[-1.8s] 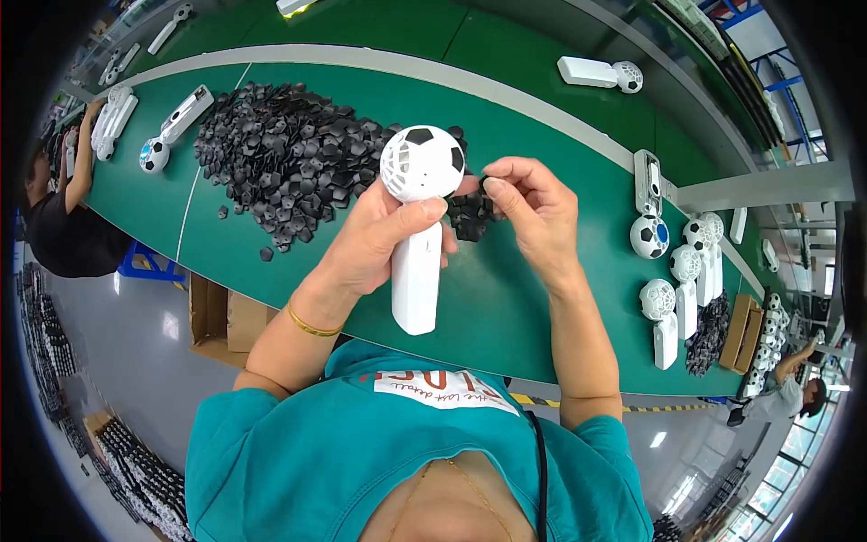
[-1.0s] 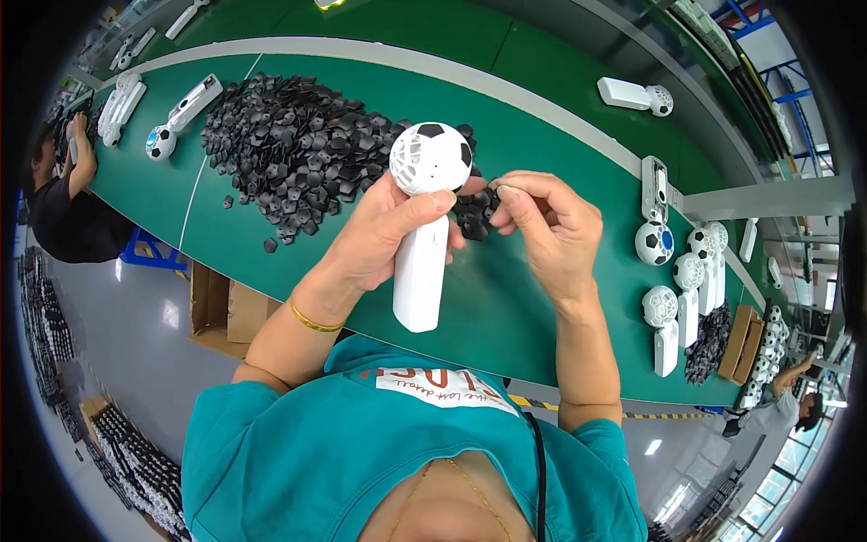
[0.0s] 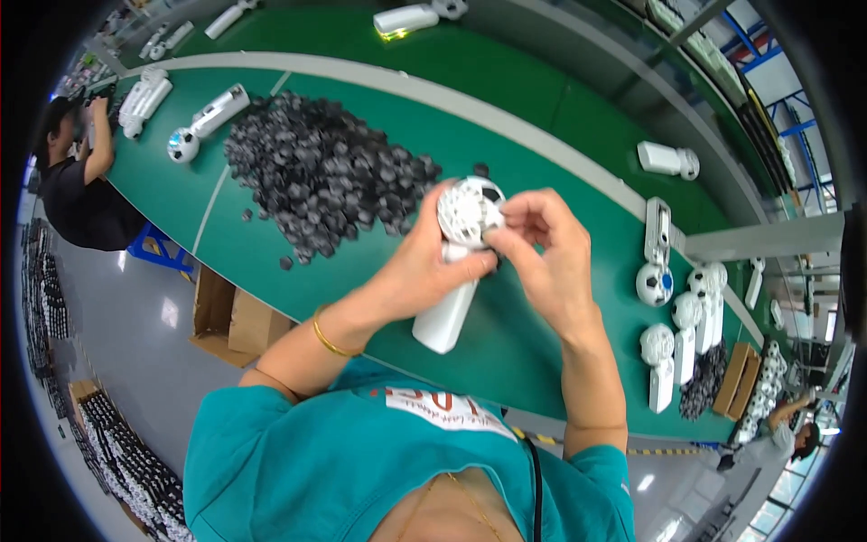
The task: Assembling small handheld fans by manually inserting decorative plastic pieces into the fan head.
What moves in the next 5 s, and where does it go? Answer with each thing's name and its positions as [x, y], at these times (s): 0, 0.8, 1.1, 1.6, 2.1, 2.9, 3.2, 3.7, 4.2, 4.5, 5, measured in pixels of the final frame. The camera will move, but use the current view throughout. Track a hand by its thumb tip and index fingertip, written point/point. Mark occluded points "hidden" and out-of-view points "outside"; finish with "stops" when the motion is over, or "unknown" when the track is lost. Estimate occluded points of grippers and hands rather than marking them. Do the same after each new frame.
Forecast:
white soccer-ball handheld fan: [461, 257] [555, 75] [572, 78] stops
white soccer-ball handheld fan: hidden outside outside outside outside outside outside outside outside outside [509, 27]
pile of black pentagon pieces: [320, 168] [320, 168] [320, 168] [335, 167] [337, 180] [452, 243] [441, 232] [415, 221] [417, 216] [430, 221] [467, 225]
left hand: [489, 259]/[463, 186] [574, 81]/[550, 37] [528, 64]/[511, 49] [251, 125]/[242, 114] [283, 105]/[281, 96] [478, 164]/[483, 154] [320, 138]/[319, 115] [301, 123]/[290, 100] [313, 121]/[307, 97] [341, 270]/[354, 216] [422, 289]/[454, 260]
right hand: [494, 238]/[506, 207] [591, 169]/[583, 163] [593, 179]/[582, 171] [336, 94]/[329, 82] [277, 94]/[275, 93] [488, 157]/[481, 142] [503, 173]/[498, 156] [443, 158]/[447, 123] [468, 31]/outside [499, 43]/[505, 18] [560, 74]/[547, 71]

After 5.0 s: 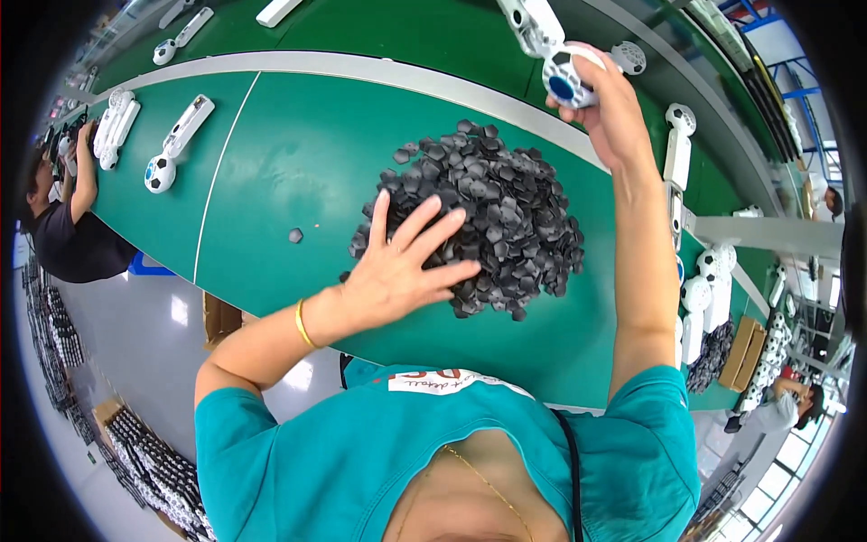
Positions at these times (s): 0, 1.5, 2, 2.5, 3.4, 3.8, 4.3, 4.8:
white soccer-ball handheld fan: [551, 45] [497, 247] [476, 253] [499, 279] [502, 281] [495, 277] [461, 261] [451, 206]
pile of black pentagon pieces: [477, 220] [502, 262] stops
black pentagon piece: hidden hidden hidden [500, 267] [494, 273] [493, 260] [476, 290] [445, 239]
left hand: [438, 294]/[468, 267] [455, 232]/[470, 179] [462, 227]/[463, 167] [481, 246]/[484, 190] [482, 246]/[495, 205] [478, 246]/[478, 196] [466, 264]/[454, 217] [440, 208]/[446, 170]
right hand: [575, 60]/[557, 52] [566, 194]/[571, 186] [587, 203]/[590, 194] [508, 263]/[512, 254] [494, 273]/[507, 266] [491, 262]/[511, 261] [479, 287]/[497, 275] [554, 169]/[556, 161]

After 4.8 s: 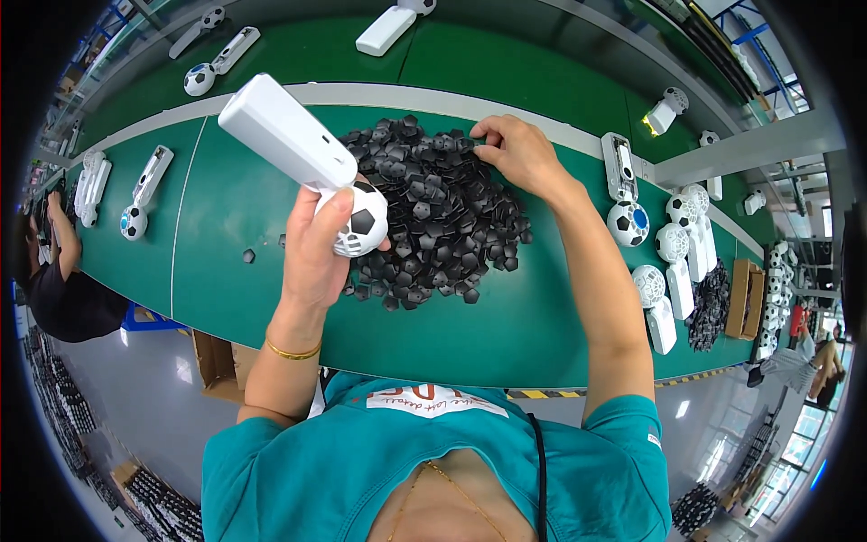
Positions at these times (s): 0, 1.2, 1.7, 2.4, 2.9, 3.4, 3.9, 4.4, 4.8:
white soccer-ball handheld fan: [320, 169] [349, 158] [355, 153] [339, 167] [332, 153] [331, 156] [352, 144] [350, 165] [348, 169]
black pentagon piece: [362, 221] [382, 209] [388, 177] [382, 187] [362, 176] [364, 178] [379, 147] [375, 148] [364, 146]
black pentagon piece: hidden hidden [425, 216] [407, 223] [384, 215] [384, 215] [405, 182] [411, 171] [401, 163]
black pentagon piece: hidden hidden hidden hidden hidden hidden [460, 200] [415, 209] [411, 204]
left hand: [344, 190]/[356, 159] [361, 176]/[382, 156] [359, 152]/[396, 147] [345, 172]/[382, 163] [332, 154]/[372, 147] [333, 158]/[370, 153] [346, 138]/[389, 135] [342, 148]/[404, 141] [334, 151]/[398, 138]
right hand: [484, 146]/[486, 138] [528, 166]/[528, 154] [434, 223]/[437, 207] [404, 220]/[428, 203] [511, 150]/[515, 148] [514, 159]/[518, 155] [467, 203]/[457, 189] [416, 211]/[428, 202] [409, 202]/[436, 170]

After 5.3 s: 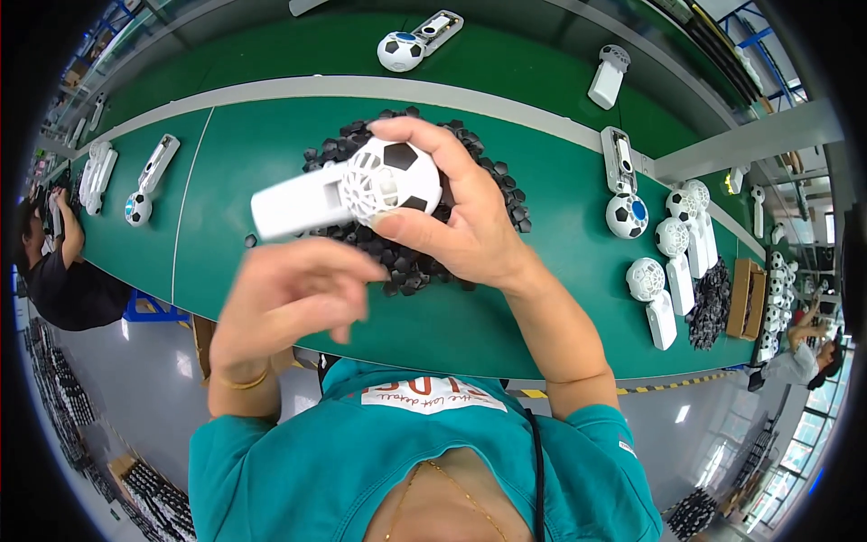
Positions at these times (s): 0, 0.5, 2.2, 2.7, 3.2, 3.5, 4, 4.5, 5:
white soccer-ball handheld fan: [345, 192] [351, 215] [399, 210] [423, 117] [371, 34] [392, 30] stops
white soccer-ball handheld fan: [419, 41] [419, 41] [419, 41] [419, 41] [566, 71] [558, 54] [380, 173] [382, 185] [374, 193]
black pentagon piece: hidden hidden [424, 171] [472, 102] hidden hidden hidden hidden hidden
left hand: [310, 305]/[347, 233] [397, 227]/[369, 129] [438, 193]/[387, 127] [452, 117]/[433, 27] [380, 39]/[401, 10] [473, 64]/[474, 66] [380, 160]/[404, 141] [348, 170]/[392, 161] [337, 169]/[394, 155]
right hand: [374, 231]/[378, 128] [496, 138]/[495, 131] [429, 170]/[439, 162] [480, 101]/[487, 78] [540, 98]/[561, 65] [578, 69]/[579, 58] [392, 241]/[431, 163] [539, 227]/[542, 217] [539, 231]/[540, 218]

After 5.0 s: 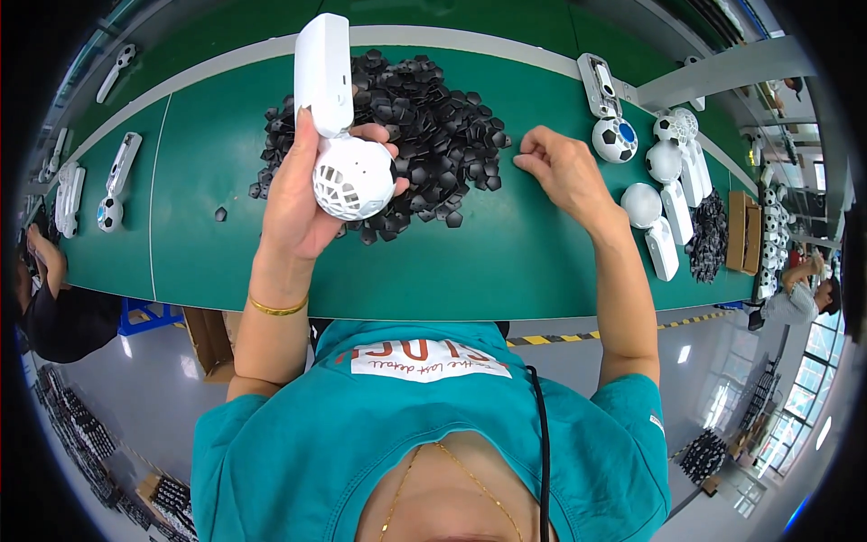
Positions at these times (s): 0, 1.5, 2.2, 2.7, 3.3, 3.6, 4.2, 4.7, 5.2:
white soccer-ball handheld fan: [337, 130] [353, 127] [353, 131] [361, 133] [352, 124] [358, 139] [361, 154] [379, 195] [355, 162]
black pentagon piece: hidden hidden hidden [497, 175] [454, 181] [423, 178] [421, 189] [383, 247] [361, 200]
left hand: [296, 115]/[356, 92] [304, 118]/[357, 95] [308, 116]/[364, 98] [315, 115]/[372, 101] [329, 106]/[379, 95] [347, 110]/[391, 100] [363, 119]/[400, 106] [347, 177]/[364, 153] [323, 142]/[348, 125]
right hand: [524, 162]/[523, 149] [535, 174]/[532, 159] [523, 184]/[523, 174] [507, 178]/[510, 167] [466, 186]/[453, 175] [437, 181]/[426, 163] [422, 187]/[431, 172] [395, 239]/[406, 229] [504, 204]/[501, 192]

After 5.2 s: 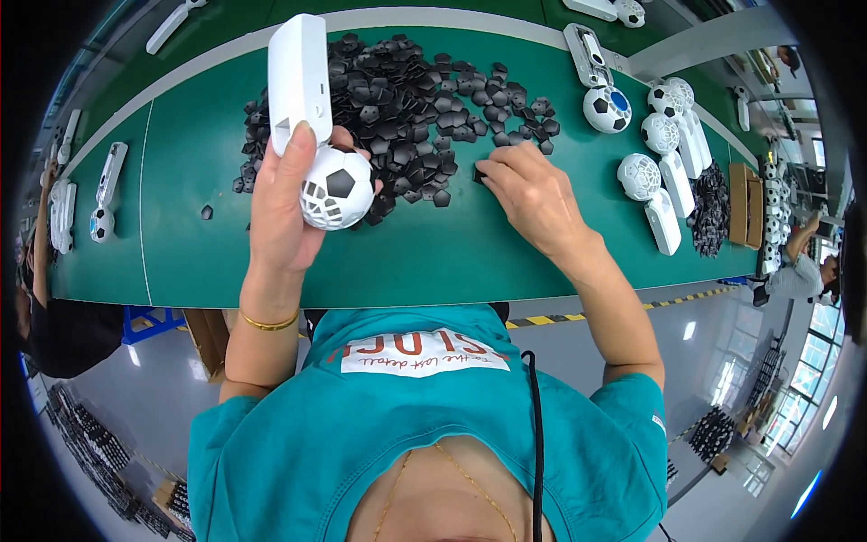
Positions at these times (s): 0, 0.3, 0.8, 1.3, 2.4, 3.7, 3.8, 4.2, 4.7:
white soccer-ball handheld fan: [317, 138] [328, 130] [339, 98] [331, 93] [326, 104] [331, 97] [335, 95] [344, 111] [391, 214]
black pentagon piece: [340, 183] [350, 173] [364, 119] [363, 107] [341, 129] [331, 75] [333, 72] hidden hidden
black pentagon piece: [480, 175] [480, 172] [434, 158] [376, 153] [368, 171] [378, 82] [380, 79] [378, 106] hidden
black pentagon piece: hidden hidden hidden hidden hidden [398, 132] [398, 129] [390, 164] hidden
left hand: [295, 126]/[323, 108] [307, 115]/[337, 96] [303, 82]/[350, 74] [292, 83]/[338, 71] [283, 94]/[330, 75] [294, 77]/[343, 64] [294, 75]/[347, 61] [287, 86]/[354, 59] [378, 244]/[402, 110]
right hand: [494, 179]/[490, 166] [490, 179]/[488, 164] [441, 172]/[434, 153] [392, 158]/[398, 137] [514, 185]/[508, 172] [401, 137]/[416, 126] [402, 129]/[421, 102] [351, 157]/[367, 56] [405, 251]/[399, 138]

